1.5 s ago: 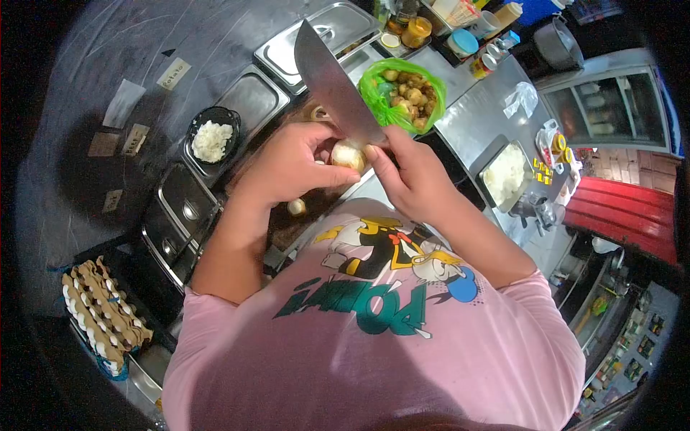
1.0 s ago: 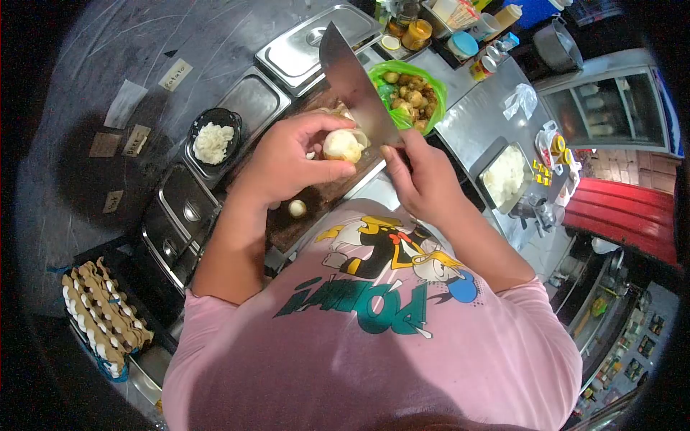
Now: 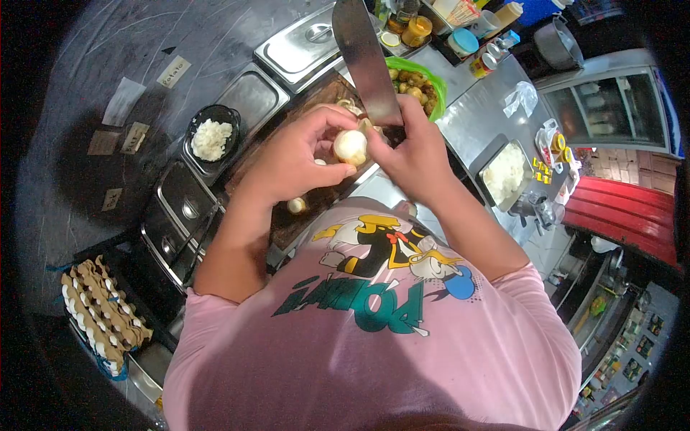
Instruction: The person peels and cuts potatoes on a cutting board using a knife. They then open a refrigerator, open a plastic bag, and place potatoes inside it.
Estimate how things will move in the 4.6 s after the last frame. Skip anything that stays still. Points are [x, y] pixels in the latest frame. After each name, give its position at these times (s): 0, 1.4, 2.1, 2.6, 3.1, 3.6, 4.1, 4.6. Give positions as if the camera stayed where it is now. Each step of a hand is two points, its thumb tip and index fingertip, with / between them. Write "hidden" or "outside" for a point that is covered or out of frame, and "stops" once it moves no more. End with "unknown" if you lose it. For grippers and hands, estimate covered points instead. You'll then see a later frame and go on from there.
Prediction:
large kitchen knife with wooden handle: [369, 73] [356, 89] [358, 93] [372, 165] [391, 164] [397, 161] [392, 157] [358, 115]
small white onion: [350, 147] [278, 138] [272, 196] [272, 203] hidden hidden hidden hidden
small peeled white onion: hidden [324, 168] [324, 168] [324, 168] [324, 168] [338, 157] [315, 167] [332, 144]
left hand: [352, 166]/[354, 125] [276, 135]/[269, 126] [262, 181]/[249, 173] [278, 205]/[268, 191] [340, 185]/[336, 172] [345, 167]/[342, 145] [325, 171]/[323, 153] [347, 162]/[344, 127]
right hand: [369, 131]/[387, 99] [356, 126]/[366, 106] [353, 121]/[367, 111] [392, 189]/[395, 190] [406, 187]/[411, 186] [414, 187]/[419, 188] [408, 181]/[414, 183] [386, 162]/[394, 162]

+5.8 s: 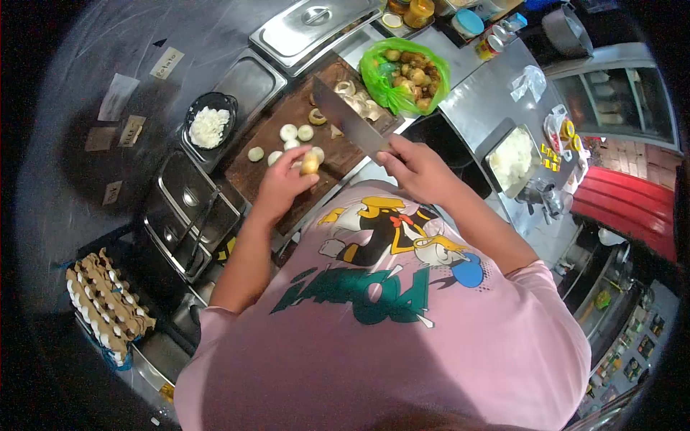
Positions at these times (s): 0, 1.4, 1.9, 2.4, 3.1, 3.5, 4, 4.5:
large kitchen knife with wooden handle: [351, 123] [348, 94] [356, 80] [381, 64] [387, 56] [385, 58] [392, 63] [373, 68]
small yellowish onion: [309, 163] [342, 130] [343, 119] [349, 121] [352, 125] [346, 123] [328, 113] [314, 113]
left hand: [314, 180]/[308, 154] [353, 150]/[350, 114] [355, 136]/[348, 98] [359, 140]/[356, 95] [355, 141]/[360, 102] [359, 134]/[358, 107] [326, 115]/[327, 94] [302, 110]/[309, 96]
right hand: [381, 154]/[392, 159] [382, 147]/[398, 143] [384, 135]/[398, 133] [380, 128]/[398, 99] [386, 111]/[396, 86] [385, 113]/[394, 83] [386, 112]/[391, 92] [375, 120]/[376, 95]

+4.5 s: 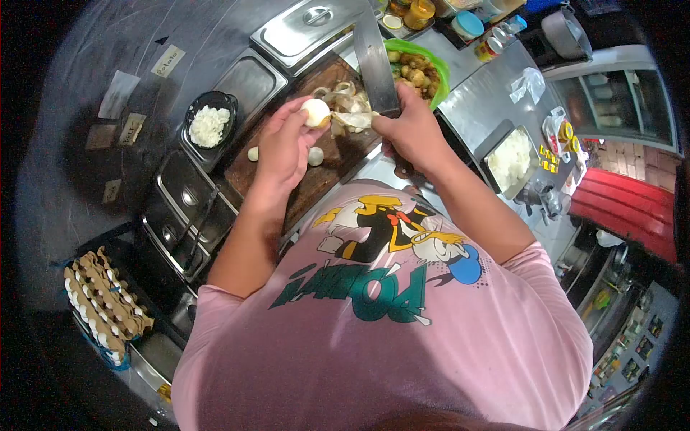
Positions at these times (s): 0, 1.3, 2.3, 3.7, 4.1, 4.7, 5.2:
large kitchen knife with wooden handle: [374, 69] [357, 88] [394, 143] [409, 143] [414, 139] [381, 109] [389, 114]
small yellowish onion: [315, 113] [293, 186] hidden hidden hidden hidden hidden
pile of onion peels: [345, 102] [345, 102] [345, 102] [335, 94] [329, 93] [325, 92] [327, 84]
left hand: [304, 109]/[311, 95] [298, 185]/[290, 175] [326, 163]/[325, 149] [373, 125]/[374, 102] [366, 115]/[367, 103] [365, 113]/[366, 90] [363, 106]/[368, 91]
right hand: [377, 120]/[378, 95] [354, 117]/[367, 104] [415, 168]/[415, 159] [427, 170]/[426, 159] [426, 165]/[427, 156] [392, 126]/[394, 118] [397, 130]/[400, 125]

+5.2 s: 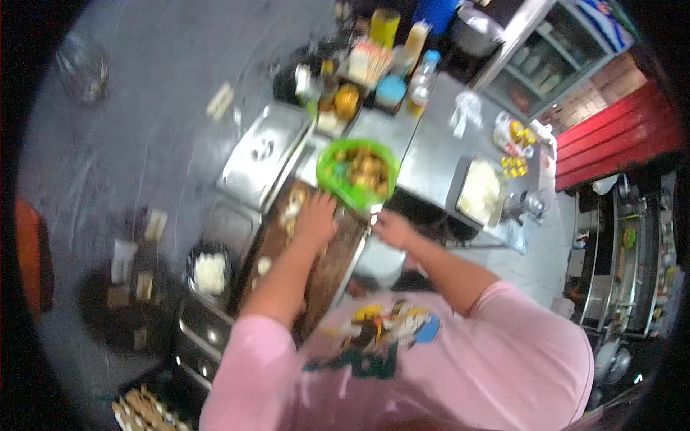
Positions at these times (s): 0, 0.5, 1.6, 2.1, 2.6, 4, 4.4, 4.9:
large kitchen knife with wooden handle: [356, 213] [340, 213] [330, 211] stops
pile of onion peels: [294, 210] [295, 212] [309, 248] [296, 236] stops
left hand: [332, 215]/[331, 200] [330, 233]/[325, 219] [315, 215]/[304, 199] [342, 252]/[326, 249] [302, 326]/[286, 325] [238, 311]/[231, 302] [238, 308]/[231, 299] [229, 313]/[223, 304]
right hand: [368, 223]/[370, 217] [354, 223]/[356, 209] [375, 218]/[373, 212] outside outside [437, 226]/[438, 216] [432, 272]/[430, 273] [426, 254]/[428, 256]

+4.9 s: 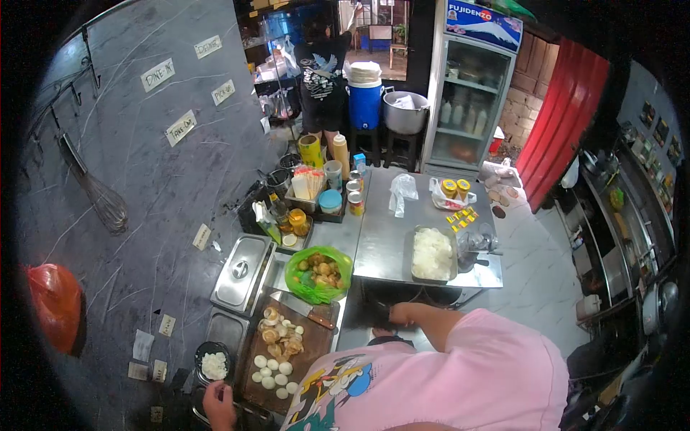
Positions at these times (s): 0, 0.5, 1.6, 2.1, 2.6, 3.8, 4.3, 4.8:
left hand: [227, 388]/[222, 381] [226, 386]/[221, 380] [243, 385]/[236, 379] [250, 387]/[244, 381] [254, 380]/[251, 373] [355, 367]/[338, 364] [316, 356]/[305, 354] [285, 362]/[261, 353]
right hand: [393, 323]/[397, 325] [389, 327]/[398, 328] [387, 332]/[393, 331] [389, 333]/[392, 334] [395, 336]/[401, 338] [424, 305]/[427, 303] [424, 306]/[426, 305] [423, 318]/[428, 317]

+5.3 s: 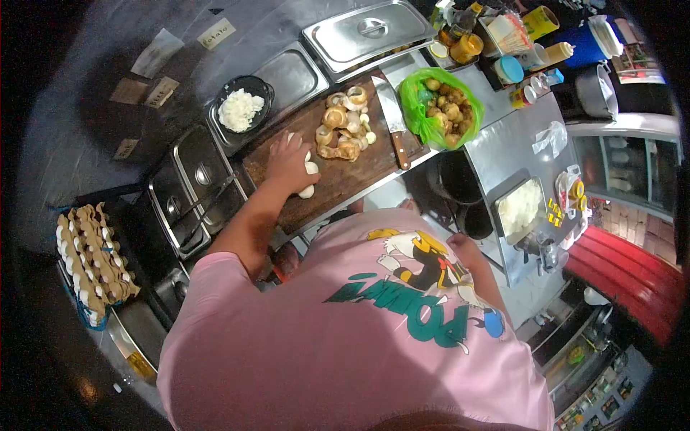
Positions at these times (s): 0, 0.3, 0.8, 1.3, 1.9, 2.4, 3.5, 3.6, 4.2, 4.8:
left hand: [315, 174]/[308, 144] [320, 152]/[316, 131] [319, 153]/[314, 138] [324, 149]/[320, 139] [327, 156]/[328, 145] [332, 150]/[329, 139] [331, 153]/[330, 141] [331, 153]/[330, 141] [332, 152]/[333, 137] [342, 146]/[341, 133]

